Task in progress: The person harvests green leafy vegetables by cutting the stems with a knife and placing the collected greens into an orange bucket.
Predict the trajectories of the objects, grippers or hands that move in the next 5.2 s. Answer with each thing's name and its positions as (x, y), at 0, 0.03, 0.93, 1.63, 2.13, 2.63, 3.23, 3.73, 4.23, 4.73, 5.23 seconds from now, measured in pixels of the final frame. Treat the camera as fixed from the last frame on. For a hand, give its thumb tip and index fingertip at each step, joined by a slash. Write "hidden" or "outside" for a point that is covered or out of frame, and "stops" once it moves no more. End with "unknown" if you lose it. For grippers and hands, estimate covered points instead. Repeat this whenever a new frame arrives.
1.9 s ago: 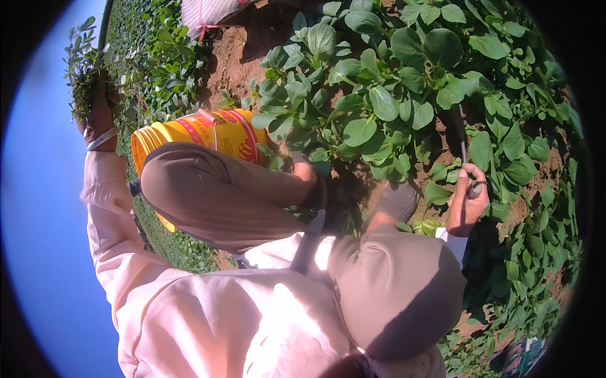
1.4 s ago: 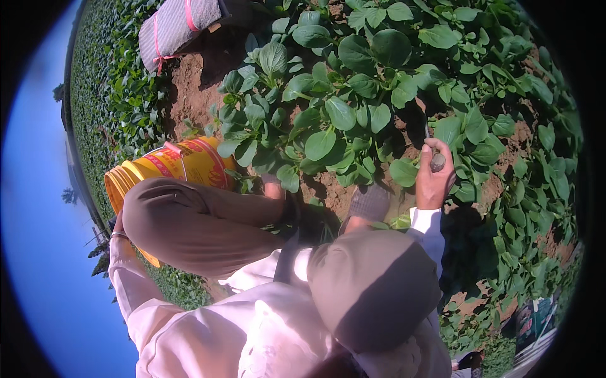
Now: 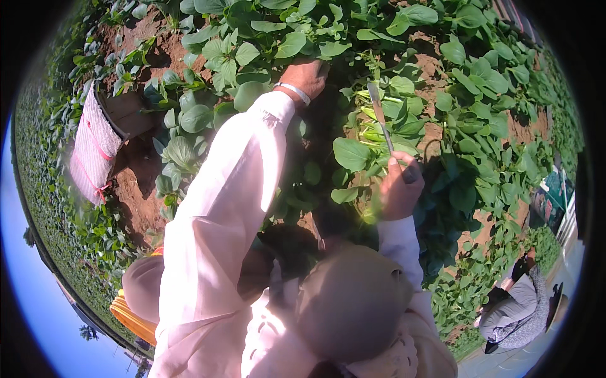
metal weeding knife: (387, 135) (385, 132) (386, 118) (388, 150) (387, 155) (353, 128) (357, 143) (335, 107) (348, 106) (368, 111) (369, 96)
bunch of leafy green stems: hidden hidden hidden hidden hidden (313, 61) (295, 39) (296, 33) (315, 38) (322, 32) (314, 36)
left hand: (321, 73)/(325, 61) (319, 69)/(319, 56) (322, 53)/(305, 56) (353, 101)/(355, 92) (351, 95)/(350, 88) (308, 86)/(299, 78) (281, 72)/(279, 70) (303, 57)/(293, 53) (314, 69)/(313, 65) (338, 65)/(334, 56) (333, 59)/(331, 54)
right hand: (393, 160)/(394, 156) (392, 160)/(393, 156) (398, 139)/(397, 137) (395, 174)/(397, 170) (394, 180)/(395, 176) (363, 159)/(364, 147) (350, 142)/(352, 136) (338, 120)/(338, 117) (346, 121)/(350, 113) (367, 130)/(372, 122) (365, 108)/(368, 103)

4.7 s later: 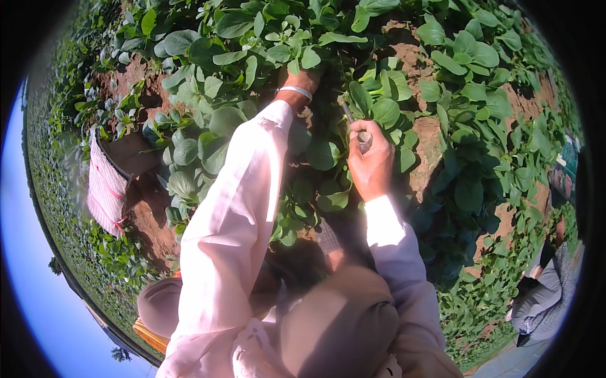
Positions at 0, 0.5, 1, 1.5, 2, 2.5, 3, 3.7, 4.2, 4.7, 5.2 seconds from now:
metal weeding knife: (350, 119) (350, 103) (347, 109) (354, 119) (342, 108) (358, 127) (347, 91) (342, 92) (333, 92) (335, 88) (348, 110)
bunch of leafy green stems: (295, 45) (289, 50) (284, 56) (285, 50) (268, 53) (264, 62) (273, 86) (268, 64) (272, 45) (265, 31) (301, 37)
left hand: (319, 75)/(314, 66) (313, 69)/(311, 64) (318, 68)/(317, 61) (329, 54)/(328, 46) (297, 60)/(296, 50) (283, 67)/(277, 52) (290, 98)/(286, 85) (280, 86)/(279, 77) (281, 59)/(284, 58) (289, 51)/(286, 48) (314, 59)/(304, 55)
right hand: (353, 139)/(356, 131) (348, 116)/(350, 111) (340, 114)/(344, 106) (345, 126)/(348, 117) (342, 121)/(345, 115) (351, 131)/(354, 125) (345, 103)/(347, 98) (340, 107)/(343, 102) (329, 110)/(332, 99) (336, 103)/(338, 97) (348, 125)/(350, 120)

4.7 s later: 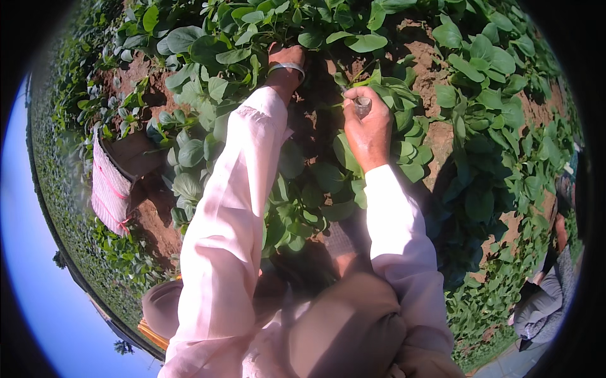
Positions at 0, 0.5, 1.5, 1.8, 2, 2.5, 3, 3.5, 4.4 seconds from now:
metal weeding knife: (347, 89) (360, 113) (346, 100) (332, 96) (326, 90) (326, 111) (314, 93) (308, 93) (323, 90)
bunch of leafy green stems: (273, 26) (311, 34) (287, 47) (297, 30) (295, 29) (251, 62) (274, 37) (271, 33) (219, 68)
left hand: (298, 48)/(295, 45) (325, 56)/(314, 52) (298, 72)/(293, 72) (302, 57)/(291, 59) (295, 54)/(289, 54) (259, 82)/(264, 83) (286, 65)/(277, 66) (283, 53)/(273, 56) (211, 83)/(220, 83)
right hand: (348, 104)/(350, 98) (361, 127)/(363, 123) (350, 121)/(353, 111) (339, 115)/(339, 106) (328, 101)/(329, 93) (337, 131)/(339, 120) (320, 116)/(321, 105) (305, 102)/(308, 93) (327, 109)/(329, 107)

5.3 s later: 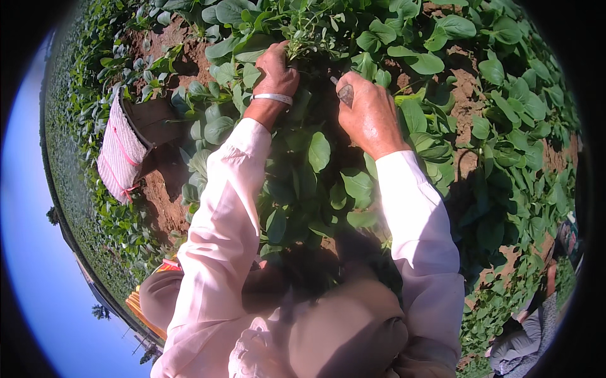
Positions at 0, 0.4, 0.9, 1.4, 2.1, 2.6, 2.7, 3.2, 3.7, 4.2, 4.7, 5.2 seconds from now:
metal weeding knife: (338, 86) (355, 89) (361, 99) (360, 89) (339, 91) (313, 99) (312, 92) (333, 115) (338, 118) (363, 85) (362, 93) (396, 77)
bunch of leafy green stems: (308, 36) (318, 36) (83, 156) hidden hidden hidden hidden hidden hidden hidden hidden hidden
small handful of green weeds: hidden hidden hidden hidden hidden hidden hidden hidden hidden hidden (262, 90) (305, 66)
left hand: (297, 58)/(300, 46) (297, 54)/(293, 46) (90, 187)/(98, 185) (162, 325)/(166, 325) (235, 92)/(238, 82) (283, 84)/(274, 82) (286, 81)/(279, 76) (299, 85)/(292, 72) (304, 74)/(294, 71) (316, 180)/(329, 167) (265, 104)/(265, 99) (279, 123)/(282, 108)
right hand: (351, 98)/(350, 90) (363, 100)/(363, 98) (374, 112)/(374, 110) (374, 104)/(376, 102) (359, 108)/(352, 95) (331, 117)/(327, 106) (322, 109)/(321, 97) (344, 137)/(341, 122) (349, 140)/(345, 126) (379, 107)/(380, 103) (377, 111)/(377, 107) (401, 94)/(402, 91)

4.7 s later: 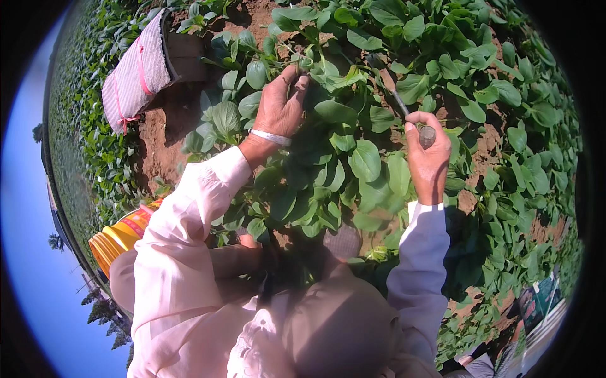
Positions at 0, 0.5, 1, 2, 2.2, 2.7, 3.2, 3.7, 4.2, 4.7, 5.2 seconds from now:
metal weeding knife: (401, 105) (437, 103) (425, 102) (455, 87) (454, 88) (445, 72) (403, 53) (388, 39) (386, 49) (393, 52) (373, 47)
small handful of green weeds: (308, 64) (359, 59) (403, 60) outside (419, 49) (402, 47) outside outside outside outside outside
left hand: (306, 79)/(306, 74) (302, 103)/(309, 90) (389, 58)/(395, 47) outside (416, 56)/(422, 43) (403, 57)/(405, 47) (345, 0)/(344, 3) (366, 8)/(355, 5) (342, 7)/(334, 8) (343, 6)/(329, 10) outside
right hand: (410, 126)/(411, 122) (436, 119)/(437, 117) (422, 122)/(426, 117) (455, 102)/(454, 100) (455, 112)/(454, 110) (446, 92)/(446, 90) (406, 77)/(411, 69) (385, 43)/(387, 41) (380, 53)/(382, 47) (390, 53)/(388, 50) (383, 56)/(384, 53)

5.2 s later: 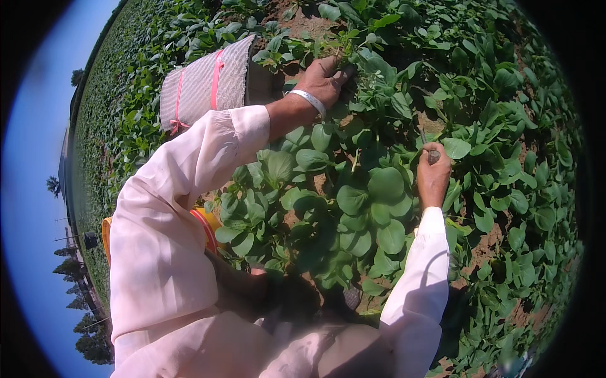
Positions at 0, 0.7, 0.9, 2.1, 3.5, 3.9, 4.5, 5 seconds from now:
metal weeding knife: (425, 143) (451, 147) (442, 166) hidden hidden outside (454, 111) (413, 131)
small handful of green weeds: (341, 49) (143, 256) (148, 260) (148, 260) hidden hidden hidden hidden
left hand: (355, 71)/(355, 69) (144, 271)/(138, 258) (162, 296)/(157, 276) (96, 286)/(103, 283) outside outside (428, 62)/(437, 71) (470, 107)/(470, 113)
right hand: (431, 153)/(432, 150) (456, 165)/(457, 161) (452, 190)/(453, 184) unknown

